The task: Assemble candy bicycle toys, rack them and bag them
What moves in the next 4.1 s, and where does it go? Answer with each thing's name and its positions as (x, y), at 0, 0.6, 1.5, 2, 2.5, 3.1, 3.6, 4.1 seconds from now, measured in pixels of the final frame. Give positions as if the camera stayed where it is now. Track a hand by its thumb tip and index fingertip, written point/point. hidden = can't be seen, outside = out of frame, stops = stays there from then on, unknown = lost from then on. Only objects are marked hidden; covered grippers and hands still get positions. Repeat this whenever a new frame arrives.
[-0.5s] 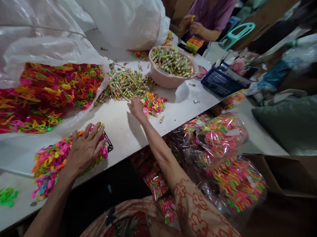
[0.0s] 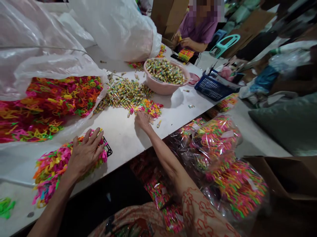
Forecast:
black rack of colorful toy bicycles: (68, 165) (68, 165) (68, 165) (72, 160) (74, 163) (97, 157) stops
pink and yellow candy bicycle toy: (138, 111) (121, 129) (111, 144) (115, 147) hidden hidden hidden hidden
left hand: (101, 144)/(103, 132) (101, 144)/(104, 132) (103, 147)/(107, 144) (107, 148)/(113, 136) (63, 150)/(62, 142) outside (18, 163)/(11, 163) outside
right hand: (138, 117)/(137, 114) (121, 134)/(123, 132) (109, 148)/(111, 149) (111, 149)/(108, 149) (103, 158)/(106, 146) (117, 128)/(122, 121) (89, 144)/(96, 133) (48, 164)/(54, 154)

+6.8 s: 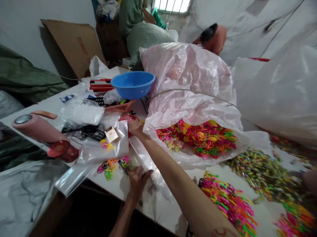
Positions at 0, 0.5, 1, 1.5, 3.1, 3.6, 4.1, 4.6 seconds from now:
black rack of colorful toy bicycles: (225, 201) (225, 201) (225, 201) (225, 201) (225, 201) (225, 201) (225, 201) outside
clear plastic packaging bag: (156, 174) (163, 177) (240, 215) (286, 206) (246, 173) (234, 181) (225, 188) (223, 201)
left hand: (150, 170)/(144, 177) (143, 165)/(138, 172) (231, 202)/(209, 200) outside/(281, 234) (222, 166)/(209, 162) (202, 175)/(197, 177) (198, 184)/(194, 185) (200, 212)/(198, 197)
right hand: (127, 124)/(126, 126) (218, 192)/(205, 183) outside/(222, 223) (298, 218)/(283, 202) (261, 192)/(272, 202) (255, 228)/(244, 217) outside outside

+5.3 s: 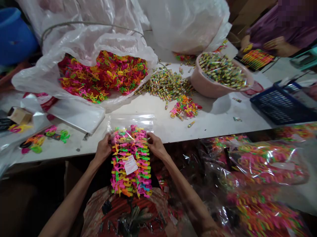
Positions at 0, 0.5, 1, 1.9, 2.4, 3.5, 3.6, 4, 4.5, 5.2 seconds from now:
black rack of colorful toy bicycles: (131, 161) (129, 166) (129, 165) (128, 164) (121, 168) (177, 122) (158, 124) (154, 123) (216, 167) (169, 172)
clear plastic packaging bag: (131, 126) (131, 130) (132, 135) (129, 149) (122, 164) (180, 121) (161, 131) (156, 132) (211, 177) (166, 176)
white paper label: (130, 165) (126, 178) (127, 175) (125, 170) (118, 179) (156, 127) (161, 120) (155, 124) (222, 183) hidden
left hand: (116, 142)/(116, 138) (119, 143)/(121, 138) (118, 142)/(119, 145) (110, 160)/(115, 157) (99, 205)/(111, 198) (151, 127)/(153, 126) (152, 158)/(156, 159) (148, 184)/(153, 186) (139, 156)/(137, 152) (157, 142)/(153, 138)
right hand: (143, 141)/(142, 140) (145, 138)/(143, 136) (145, 142)/(145, 145) (151, 157)/(146, 156) (149, 197)/(148, 198) (219, 112)/(218, 120) (200, 137)/(201, 144) (150, 120)/(159, 121) (218, 167)/(229, 176) (166, 172)/(165, 172)

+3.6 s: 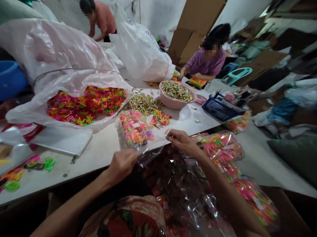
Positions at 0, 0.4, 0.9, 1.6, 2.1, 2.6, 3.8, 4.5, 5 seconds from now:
black rack of colorful toy bicycles: (135, 128) (136, 132) (173, 148) (159, 180) (160, 172) (160, 161) hidden hidden hidden
clear plastic packaging bag: (139, 134) (139, 139) (174, 156) (158, 185) (159, 175) (160, 162) hidden hidden hidden
white paper label: (136, 125) (136, 132) (177, 157) hidden hidden (166, 160) hidden hidden hidden
left hand: (136, 155)/(140, 156) (138, 182)/(142, 183) (128, 161)/(126, 160) (141, 148)/(138, 146) (135, 147)/(131, 149) (124, 126)/(124, 127) (126, 116)/(128, 113) (107, 111)/(109, 109) (105, 124)/(106, 122)
right hand: (167, 135)/(169, 139) (133, 131)/(140, 131) (179, 150)/(188, 156) (157, 180)/(157, 181) unknown

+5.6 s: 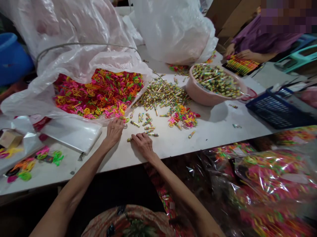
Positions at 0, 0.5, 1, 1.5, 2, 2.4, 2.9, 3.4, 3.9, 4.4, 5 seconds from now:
pink toy bicycle with green wheel: hidden (122, 135) (129, 138) (126, 146) (133, 151) (137, 152) (151, 156) (160, 140) stops
small candy tube: (130, 140) (136, 138) (132, 132) (135, 142) (142, 147) (147, 149) (163, 153) (170, 143) stops
pink toy bicycle with yellow wheels: hidden hidden hidden (128, 130) (128, 130) (128, 130) (128, 130) (128, 130) (126, 126) (132, 142) (143, 147)
small candy tube: hidden hidden hidden hidden hidden hidden hidden hidden (151, 131) (138, 142) (150, 146)
left hand: (120, 126)/(123, 124) (125, 136)/(125, 134) (130, 136)/(128, 129) (126, 139)/(123, 139) (135, 151)/(133, 145) (139, 153)/(136, 147) (153, 157)/(148, 151) (148, 129)/(149, 129) (129, 128)/(125, 122) (136, 141)/(132, 138) (147, 148)/(145, 140)
right hand: (134, 139)/(132, 138) (134, 133)/(134, 136) (129, 131)/(130, 132) (132, 143)/(132, 142) (139, 150)/(138, 148) (143, 153)/(142, 150) (153, 156)/(152, 153) (165, 135)/(162, 130) (152, 133)/(149, 131) (137, 140)/(138, 138) (149, 145)/(149, 144)

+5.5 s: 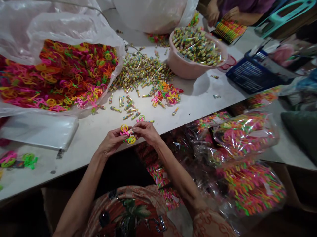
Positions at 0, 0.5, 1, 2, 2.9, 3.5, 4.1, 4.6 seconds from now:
pink toy bicycle with yellow wheels: (128, 134) (129, 136) (147, 118) hidden hidden hidden hidden hidden
small candy tube: (134, 131) (134, 135) (151, 116) hidden hidden hidden hidden hidden
pink toy bicycle with orange and green wheels: hidden hidden hidden (110, 126) (116, 130) hidden hidden hidden
pink toy bicycle with orange wheel: hidden hidden hidden hidden hidden hidden (96, 126) (108, 132)
small candy tube: hidden hidden hidden hidden hidden (137, 108) (111, 121) (115, 130)
left hand: (129, 136)/(130, 128) (130, 138)/(131, 131) (128, 119)/(127, 113) (112, 128)/(109, 126) (117, 129)/(113, 129) (89, 102)/(88, 101) (95, 123)/(93, 121) (110, 133)/(110, 132)
right hand: (132, 129)/(134, 129) (133, 132)/(136, 133) (150, 112)/(150, 113) (119, 123)/(119, 122) (123, 126)/(124, 125) (138, 109)/(134, 107) (111, 122)/(110, 120) (115, 130)/(113, 128)

